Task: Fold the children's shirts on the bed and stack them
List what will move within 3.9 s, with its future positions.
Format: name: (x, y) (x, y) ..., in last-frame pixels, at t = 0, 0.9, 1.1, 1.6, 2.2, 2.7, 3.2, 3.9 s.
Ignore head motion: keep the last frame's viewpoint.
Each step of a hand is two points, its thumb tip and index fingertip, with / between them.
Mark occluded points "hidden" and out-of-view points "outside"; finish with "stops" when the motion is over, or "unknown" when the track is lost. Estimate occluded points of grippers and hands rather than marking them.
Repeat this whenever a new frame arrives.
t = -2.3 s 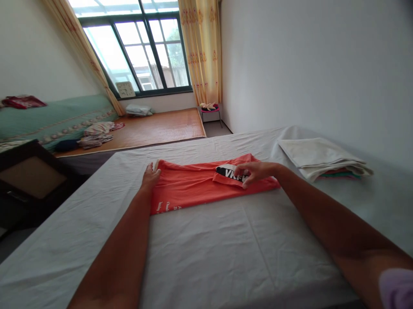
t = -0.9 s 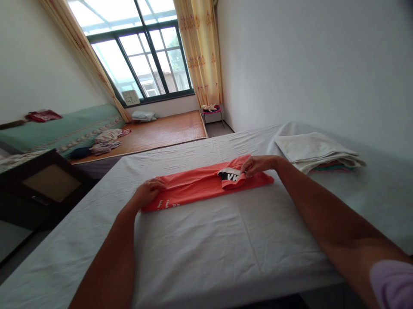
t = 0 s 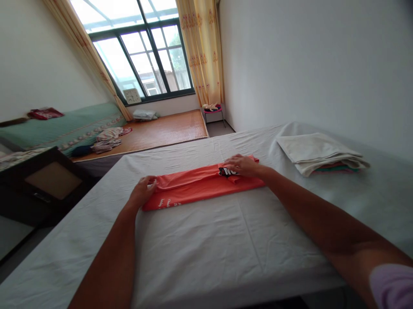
coral red printed T-shirt: (200, 185) (209, 183) (223, 180) (243, 174) (238, 173) (234, 173) (270, 160) (316, 144)
left hand: (157, 184)/(157, 181) (166, 176)/(161, 176) (199, 159)/(193, 157) (234, 159)/(231, 154) (229, 186)/(230, 175) (224, 181)/(226, 171) (218, 178)/(218, 171) (220, 182)/(220, 176)
right hand: (229, 167)/(225, 167) (265, 140)/(261, 148) (267, 141)/(263, 148) (268, 136)/(261, 142) (246, 162)/(247, 155) (242, 161)/(240, 158) unknown

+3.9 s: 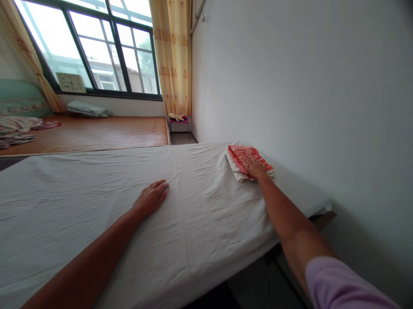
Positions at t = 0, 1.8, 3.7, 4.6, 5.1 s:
coral red printed T-shirt: (248, 159) (219, 142) outside outside outside
off-white shirt: (237, 172) (217, 164) (56, 189) (63, 189) outside
light pink shirt: hidden (224, 174) (27, 156) outside outside
green and pink striped shirt: hidden (220, 167) (92, 204) stops
left hand: (166, 190)/(168, 185) (164, 189)/(169, 182) outside (42, 195)/(52, 184) unknown
right hand: (245, 162)/(247, 156) (232, 147)/(228, 143) (107, 127)/(113, 127) (58, 175)/(60, 175) (72, 163)/(77, 164)

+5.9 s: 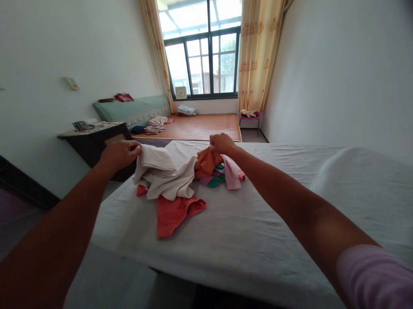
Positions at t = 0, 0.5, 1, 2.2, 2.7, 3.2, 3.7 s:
coral red printed T-shirt: (174, 212) (174, 212) (174, 212) (174, 212) (175, 212) (182, 198) (161, 196)
off-white shirt: (165, 172) (166, 170) (173, 179) (171, 179) (171, 180) (176, 143) (172, 175)
light pink shirt: (233, 173) (233, 173) (233, 173) (233, 173) (240, 180) (215, 142) (216, 177)
rust orange shirt: (207, 162) (216, 144) (226, 162) (226, 162) (245, 173) (201, 116) (189, 166)
green and pink striped shirt: (215, 179) (215, 179) (206, 175) (205, 123) (223, 169) (194, 127) (233, 174)
left hand: (139, 149)/(140, 148) (147, 141)/(149, 142) (162, 166)/(162, 167) (154, 170)/(157, 170) (153, 185)/(151, 173) (169, 146)/(166, 145) (170, 197)/(167, 199)
right hand: (211, 148)/(211, 145) (231, 116)/(231, 116) (205, 173)/(203, 176) (215, 103)/(213, 104) (231, 162)/(237, 159) (199, 113)/(200, 111) (208, 155)/(200, 155)

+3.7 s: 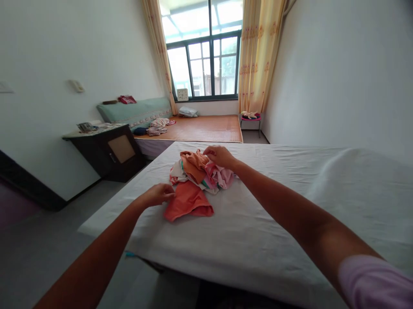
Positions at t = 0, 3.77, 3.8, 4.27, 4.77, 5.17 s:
light pink shirt: (221, 175) (192, 160) (192, 160) (191, 174) (173, 175) (176, 175)
green and pink striped shirt: (206, 185) (206, 185) (206, 185) (226, 163) (255, 166) (288, 170)
right hand: (211, 155)/(204, 154) (250, 130)/(246, 130) (248, 130)/(245, 129) (227, 169)/(225, 163) unknown

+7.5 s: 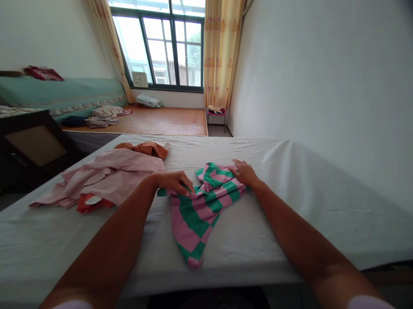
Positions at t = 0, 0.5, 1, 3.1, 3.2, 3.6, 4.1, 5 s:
green and pink striped shirt: (203, 202) (217, 179) (234, 88) (217, 175) (218, 175) (224, 176) (225, 175) (219, 176)
left hand: (188, 199)/(193, 194) (175, 163)/(171, 163) (166, 84)/(166, 82) unknown
right hand: (231, 169)/(231, 161) (273, 133)/(272, 134) (279, 76)/(281, 79) (265, 189)/(264, 192) (262, 179)/(267, 185) (246, 165)/(251, 169) (253, 165)/(251, 165) (254, 167)/(252, 161)

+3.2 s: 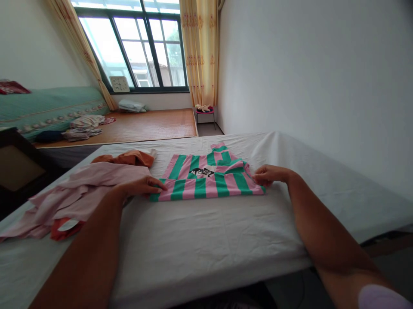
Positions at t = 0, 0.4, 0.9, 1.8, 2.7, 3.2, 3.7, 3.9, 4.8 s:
left hand: (160, 192)/(163, 191) (197, 172)/(197, 174) (218, 165)/(219, 160) (170, 165)/(172, 160) (172, 157)/(174, 154) (170, 154)/(172, 154) (171, 153)/(173, 153) (170, 152)/(172, 151) (221, 195)/(228, 195)
right hand: (251, 175)/(256, 181) (235, 163)/(240, 165) (241, 162)/(239, 162) (244, 163)/(241, 157) (234, 155)/(233, 151) (222, 152)/(224, 149) (223, 139)/(225, 135) (231, 137)/(231, 127) (255, 194)/(249, 192)

